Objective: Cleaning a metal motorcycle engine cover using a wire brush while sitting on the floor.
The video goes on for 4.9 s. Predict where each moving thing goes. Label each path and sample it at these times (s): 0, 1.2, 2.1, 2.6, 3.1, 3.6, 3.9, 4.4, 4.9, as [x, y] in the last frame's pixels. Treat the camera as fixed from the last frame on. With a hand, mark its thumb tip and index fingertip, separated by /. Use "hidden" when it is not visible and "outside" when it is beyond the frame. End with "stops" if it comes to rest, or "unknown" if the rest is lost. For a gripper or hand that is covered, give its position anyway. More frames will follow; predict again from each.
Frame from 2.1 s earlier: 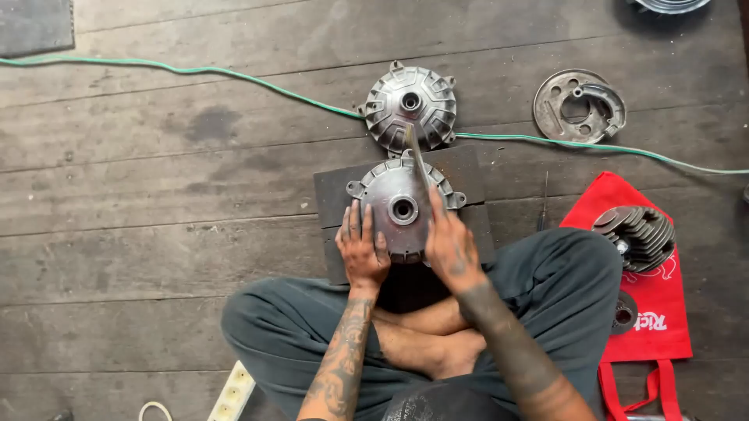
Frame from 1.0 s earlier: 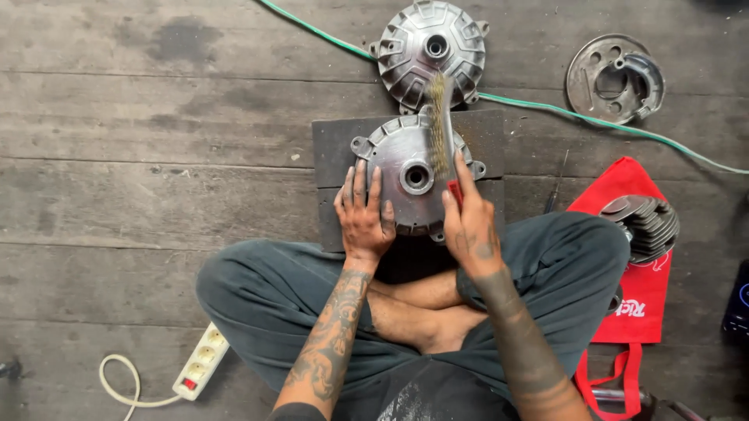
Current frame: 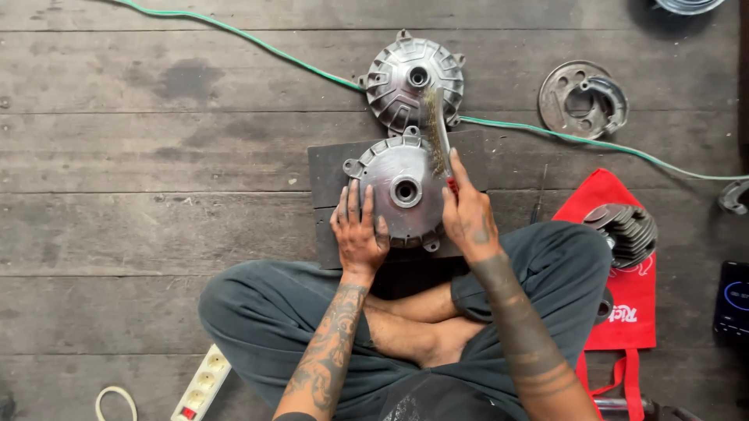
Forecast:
round silver metal engine cover: [406, 191] [405, 191] [412, 200] [412, 204] [416, 208] [406, 220] stops
wire brush with red handle: [441, 147] [453, 238] [451, 183] [470, 229] [500, 165] [470, 263] [440, 155] [445, 206] [516, 237]
left hand: [381, 219]/[371, 187] [380, 218]/[369, 188] [383, 224]/[377, 191] [386, 226]/[377, 195] [455, 260]/[396, 206] [407, 278]/[385, 210] stops
right hand: [448, 191]/[453, 150] [459, 287]/[466, 249] [460, 231]/[460, 193] [484, 275]/[481, 230] [501, 199]/[509, 160] [486, 309]/[480, 268] [451, 191]/[449, 152] [460, 251]/[460, 212] [520, 279]/[528, 243]

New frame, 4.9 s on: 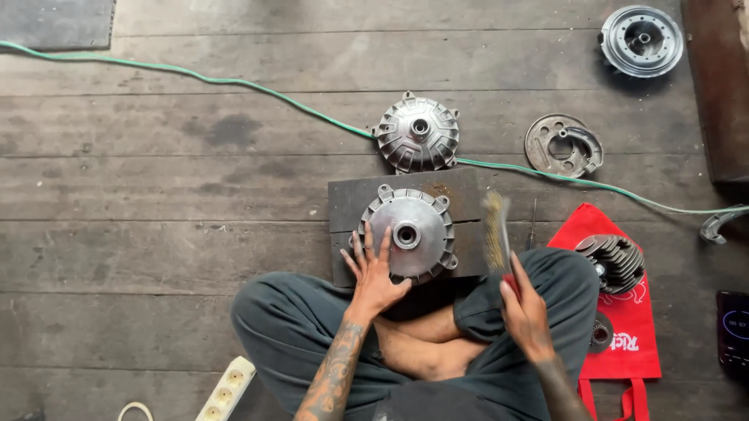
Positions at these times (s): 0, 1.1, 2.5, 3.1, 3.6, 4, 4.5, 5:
round silver metal engine cover: [406, 235] [421, 264] [317, 289] [323, 290] [329, 294] stops
wire brush with red handle: [502, 249] [523, 269] [493, 208] [481, 207] [390, 221] [493, 206] [445, 232] [514, 203]
left hand: [409, 285]/[389, 226] [405, 242]/[401, 244] [301, 290]/[292, 278] [310, 291]/[299, 279] [322, 294]/[310, 287] [319, 293]/[306, 283] [330, 296]/[315, 286] [331, 296]/[315, 289]
right hand: [506, 285]/[514, 255] [520, 305]/[532, 273] [492, 241]/[502, 215] [490, 235]/[494, 210] [402, 256]/[401, 224] [499, 238]/[504, 211] [452, 274]/[456, 242] [505, 228]/[518, 205]

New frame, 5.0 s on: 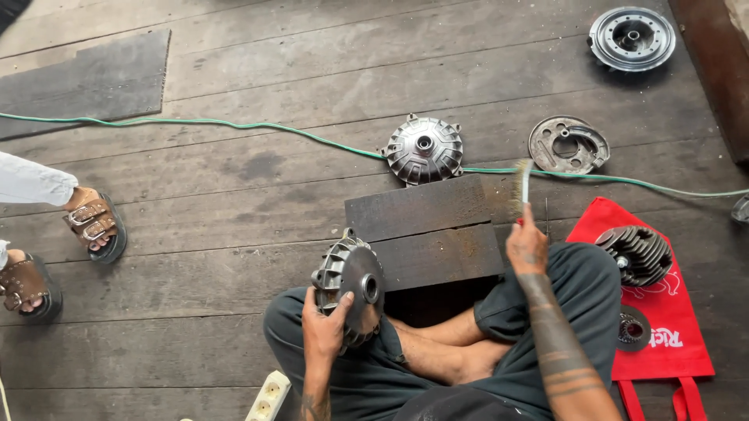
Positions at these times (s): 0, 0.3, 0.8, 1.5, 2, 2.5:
wire brush with red handle: [523, 201] [479, 232] [509, 197] [486, 190] [387, 226] [394, 232]
right hand: [517, 226]/[527, 203] [490, 279]/[490, 247] [503, 223]/[514, 199] [485, 222]/[495, 195] [407, 227]/[413, 201] [436, 212]/[447, 185]

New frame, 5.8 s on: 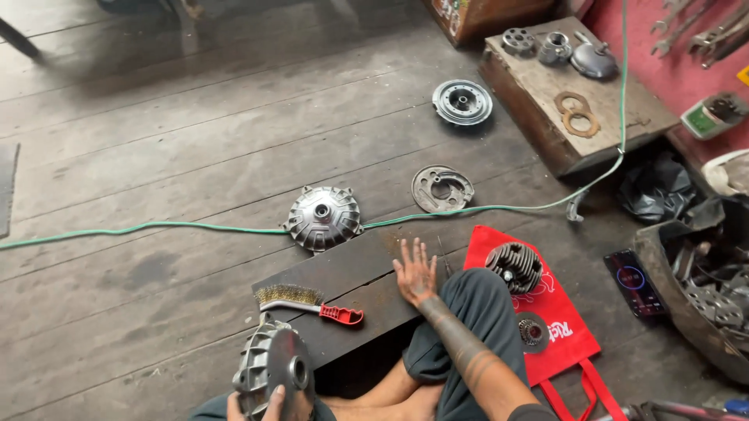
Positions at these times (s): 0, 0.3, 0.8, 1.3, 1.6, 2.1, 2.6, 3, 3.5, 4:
wire brush with red handle: [309, 305] [309, 305] [309, 305] [309, 305] [309, 305] [309, 305] [309, 305] [309, 305] [279, 313] [294, 314]
left hand: [280, 387]/[259, 386] [278, 387]/[258, 393] [267, 386]/[251, 384] [264, 389]/[249, 385] [263, 386]/[247, 383] [265, 386]/[247, 382] [264, 386]/[248, 382] [268, 385]/[252, 383] [268, 386]/[252, 386] [296, 377]/[276, 377]
right hand: [395, 260]/[405, 238] [341, 292]/[336, 264] [398, 252]/[410, 231] [375, 254]/[377, 230] [354, 309]/[360, 272] [341, 337]/[340, 297] [360, 291]/[361, 257] [375, 270]/[381, 242] [318, 325]/[320, 306] [329, 323]/[323, 306]

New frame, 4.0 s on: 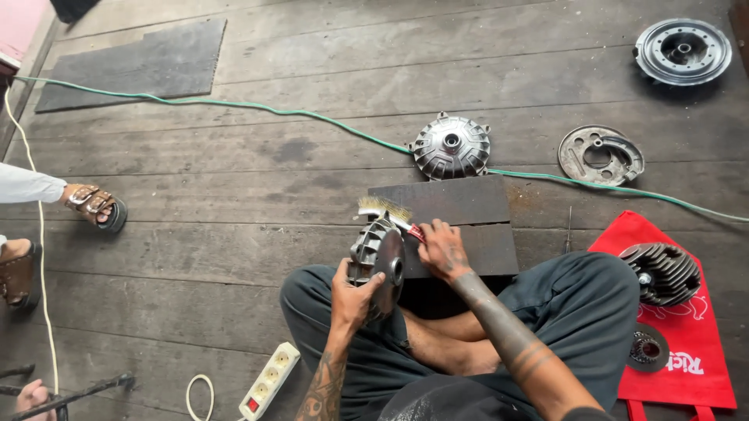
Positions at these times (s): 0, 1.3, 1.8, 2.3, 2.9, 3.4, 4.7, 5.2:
round silver metal engine cover: [378, 270] [442, 237] [446, 236] stops
wire brush with red handle: [400, 221] [486, 248] [499, 236] [487, 260] [452, 210] [456, 179] [462, 186] [462, 179]
left hand: [385, 274]/[369, 267] [422, 241]/[409, 253] [421, 244]/[399, 249] [439, 236]/[423, 211] [445, 239]/[429, 212] stops
right hand: [421, 247]/[421, 230] [520, 287]/[508, 297] [518, 278]/[500, 270] [520, 324]/[523, 291] [486, 272]/[480, 243] [479, 224]/[475, 200] [488, 255]/[484, 228] [489, 247]/[486, 221]

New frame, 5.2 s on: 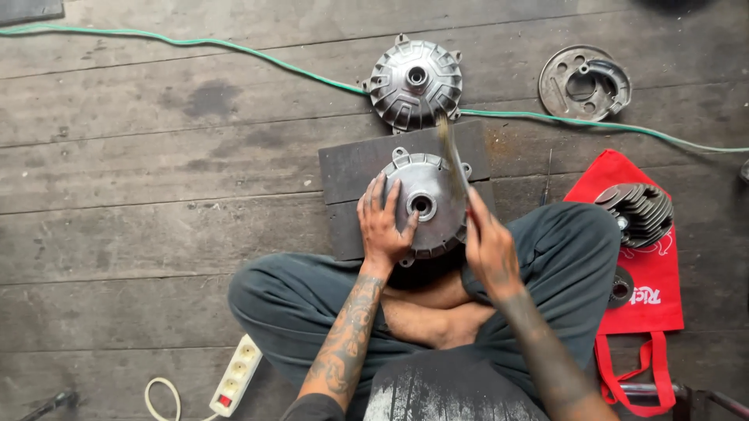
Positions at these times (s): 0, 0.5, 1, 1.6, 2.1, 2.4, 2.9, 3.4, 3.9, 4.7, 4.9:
wire brush with red handle: [458, 173] [442, 150] [437, 147] [437, 146] [441, 150] [478, 253] [469, 226] [450, 169] [441, 150] [478, 243] [463, 177]
right hand: [473, 221]/[468, 191] [461, 188]/[453, 159] [454, 185]/[446, 153] [455, 189]/[447, 158] [458, 193]/[454, 163] [494, 300]/[491, 267] [488, 273]/[483, 241] [471, 216]/[464, 184] [457, 193]/[453, 162] [491, 288]/[491, 256] [476, 219]/[475, 189]

